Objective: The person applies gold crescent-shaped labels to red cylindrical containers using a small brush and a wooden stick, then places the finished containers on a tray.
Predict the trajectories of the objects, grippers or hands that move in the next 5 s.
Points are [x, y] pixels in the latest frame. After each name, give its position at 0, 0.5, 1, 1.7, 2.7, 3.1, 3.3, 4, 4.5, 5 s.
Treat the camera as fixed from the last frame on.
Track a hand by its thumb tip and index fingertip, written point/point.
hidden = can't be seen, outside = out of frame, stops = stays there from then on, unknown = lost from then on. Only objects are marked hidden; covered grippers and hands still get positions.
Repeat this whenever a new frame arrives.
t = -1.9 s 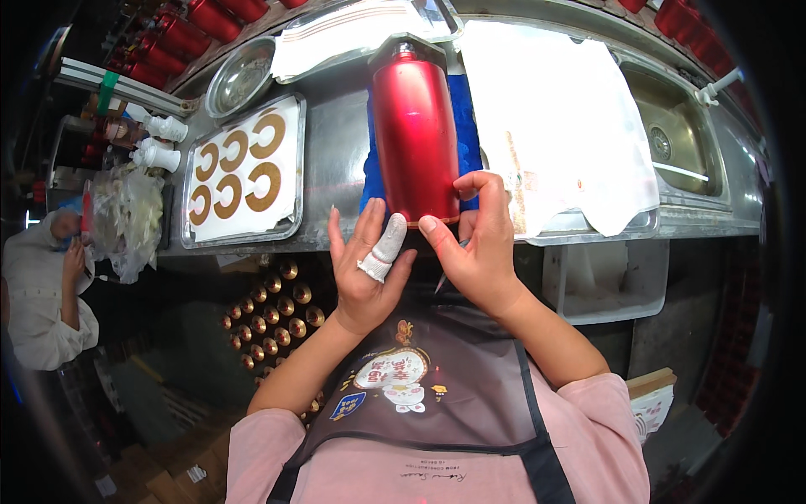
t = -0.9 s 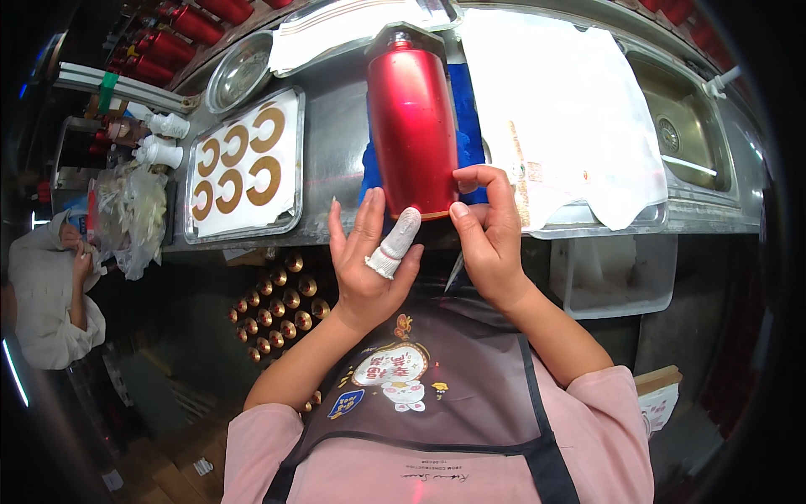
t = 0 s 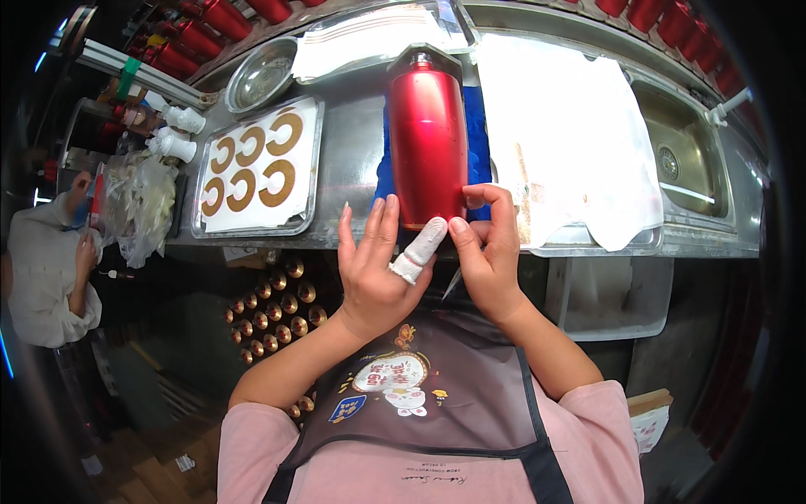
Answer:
clear decal with gold lettering: [547, 194] [547, 194] [547, 194] [547, 194] [547, 194] [547, 194] [547, 194] [571, 181] [563, 107] [549, 87]
dark blue squeegee card: [453, 282] [482, 290] hidden hidden hidden hidden hidden [617, 211] [595, 103] [615, 126]
left hand: [421, 257]/[429, 219] [452, 255]/[471, 223] [428, 234]/[385, 178] [423, 243]/[375, 179] [451, 233]/[432, 173] [451, 226]/[426, 168] [447, 230]/[411, 163] [422, 257]/[368, 185] [408, 258]/[356, 189] [398, 242]/[342, 178]
right hand: [456, 220]/[466, 191] [494, 234]/[492, 207] [463, 268]/[452, 243] [450, 264]/[429, 243] [479, 264]/[476, 236] [470, 270]/[458, 245] [456, 263]/[434, 240] [591, 170]/[618, 165] [564, 78]/[584, 73] [581, 98]/[596, 89]

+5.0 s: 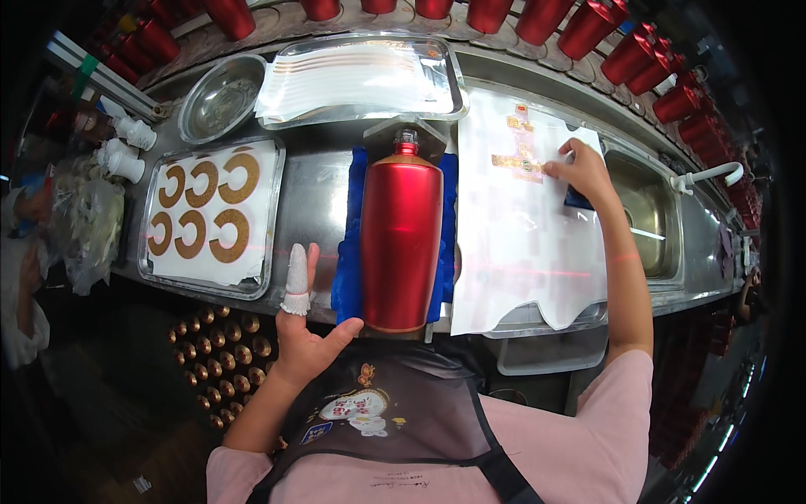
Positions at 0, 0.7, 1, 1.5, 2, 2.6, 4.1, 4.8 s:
clear decal with gold lettering: [520, 149] [535, 131] [540, 121] [549, 130] [549, 159] [460, 123] [408, 237] [405, 233]
dark blue squeegee card: [578, 198] [581, 152] [585, 140] [604, 159] [618, 205] [597, 231] [473, 337] hidden
left hand: [359, 321]/[305, 251] [357, 316]/[302, 254] [365, 315]/[318, 250] [396, 303]/[385, 252] [399, 310]/[369, 251] [297, 161]/[382, 191] [404, 271]/[401, 203] [373, 282]/[345, 199]
right hand: [550, 167]/[568, 158] [556, 134]/[558, 113] [564, 114]/[567, 114] [582, 123]/[582, 125] [587, 140]/[594, 149] [532, 65]/[530, 109] [452, 279]/[458, 280] [402, 288]/[412, 214]

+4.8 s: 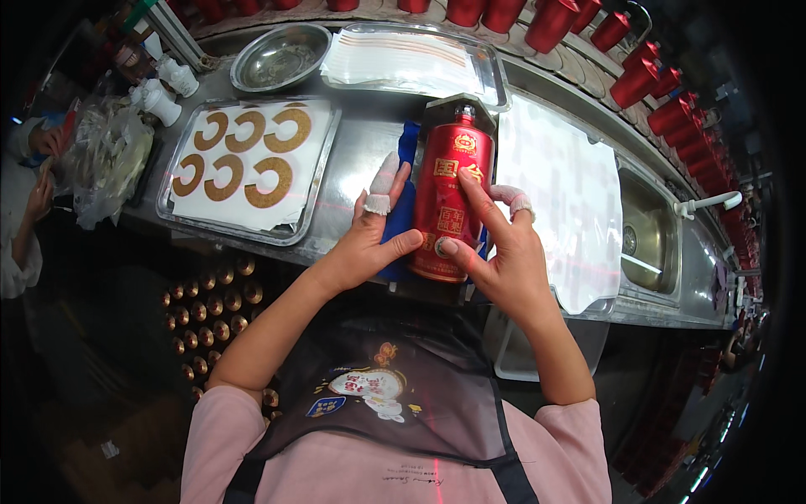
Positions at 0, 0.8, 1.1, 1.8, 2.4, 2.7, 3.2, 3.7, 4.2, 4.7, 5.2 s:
left hand: [422, 237]/[400, 164] [426, 241]/[409, 170] [424, 241]/[400, 161] [437, 249]/[418, 162] [446, 267]/[427, 168] [434, 286]/[414, 182] [441, 248]/[413, 165] [436, 231]/[399, 151] [437, 231]/[403, 151] [450, 220]/[406, 151] [451, 176]/[425, 156]
right hand: [449, 245]/[467, 179] [458, 239]/[474, 174] [474, 240]/[503, 174] [474, 240]/[498, 174] [467, 234]/[484, 161] [474, 244]/[492, 174] [460, 250]/[476, 165] [465, 243]/[476, 169] [459, 251]/[477, 170] [455, 234]/[471, 163] [462, 223]/[472, 159]

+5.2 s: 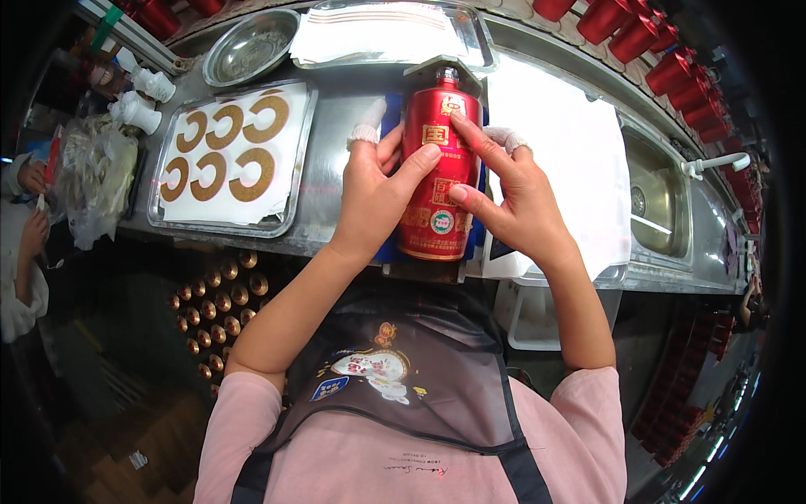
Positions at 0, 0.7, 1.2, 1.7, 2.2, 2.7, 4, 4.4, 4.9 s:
dark blue squeegee card: [501, 248] [504, 249] [509, 267] [508, 268] [501, 268] [497, 259] [502, 274] [552, 191] [468, 134]
left hand: [435, 145]/[409, 127] [440, 155]/[408, 125] [418, 208]/[379, 138] [416, 221]/[375, 144] unknown
right hand: [454, 195]/[458, 125] [452, 194]/[458, 119] [462, 227]/[486, 136] [461, 223]/[483, 135] [452, 226]/[465, 143] [449, 204]/[460, 129] [456, 227]/[485, 140] [572, 154]/[544, 148] [456, 114]/[455, 83]

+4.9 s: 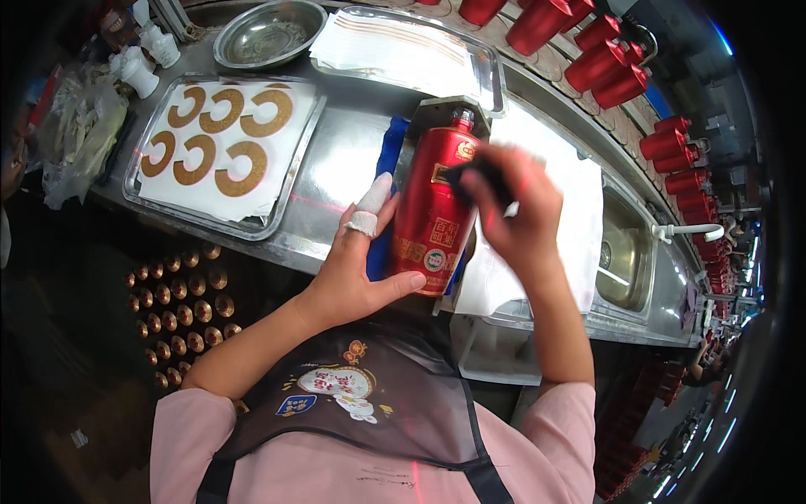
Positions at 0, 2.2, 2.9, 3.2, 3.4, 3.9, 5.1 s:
clear decal with gold lettering: [448, 212] [449, 208] [443, 205] [441, 203] [440, 203] [407, 193] [423, 195]
dark blue squeegee card: [476, 180] [485, 109] [456, 273] [486, 283] [469, 269] [486, 281] [500, 251]
left hand: [421, 283]/[381, 183] [379, 281]/[366, 200] [385, 308]/[404, 269] [388, 303]/[382, 224] [417, 284]/[426, 202] [407, 285]/[389, 178] [415, 272]/[394, 181]
right hand: [468, 158]/[477, 130] [457, 144]/[467, 124] [448, 272]/[467, 259] [474, 263]/[484, 258] [473, 255]/[481, 255] [487, 262]/[496, 264] [499, 230]/[509, 232]

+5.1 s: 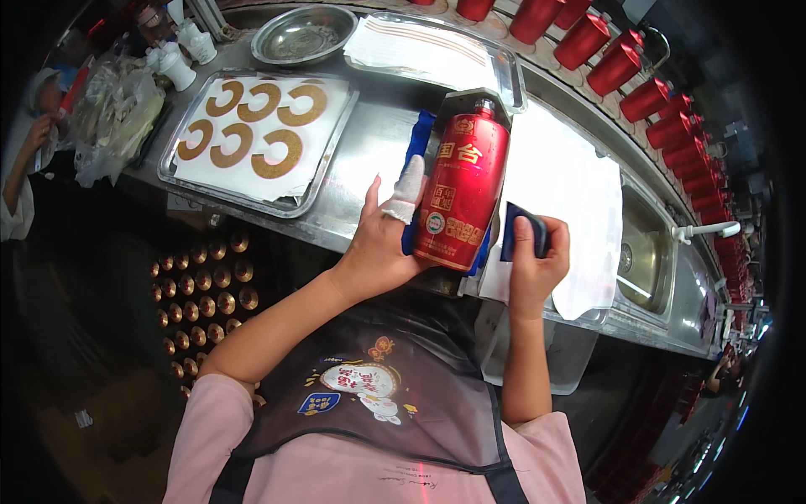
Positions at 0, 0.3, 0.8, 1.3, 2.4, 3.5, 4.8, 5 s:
red metallic bottle: [462, 186] [469, 188] [466, 186] [465, 184] [463, 191] [457, 198] [462, 211] [464, 199]
clear decal with gold lettering: [450, 180] [492, 192] [488, 205] [496, 194] [489, 209] [447, 201] [457, 211] [460, 204]
dark blue squeegee card: [523, 234] [515, 232] [498, 242] [522, 243] [507, 203] [506, 253] [533, 287] [514, 282]
left hand: [441, 256]/[423, 164] [454, 260]/[450, 182] [442, 250]/[443, 183] [453, 276]/[457, 221] [450, 275]/[462, 195] [429, 282]/[430, 188] [502, 156]/[486, 140] [512, 126]/[496, 125]
right hand: [521, 214]/[531, 216] [501, 229]/[514, 224] [482, 228]/[494, 217] [514, 235]/[524, 236] [506, 192]/[509, 195] [502, 260]/[505, 263] [550, 256]/[539, 255] [488, 279]/[502, 256]

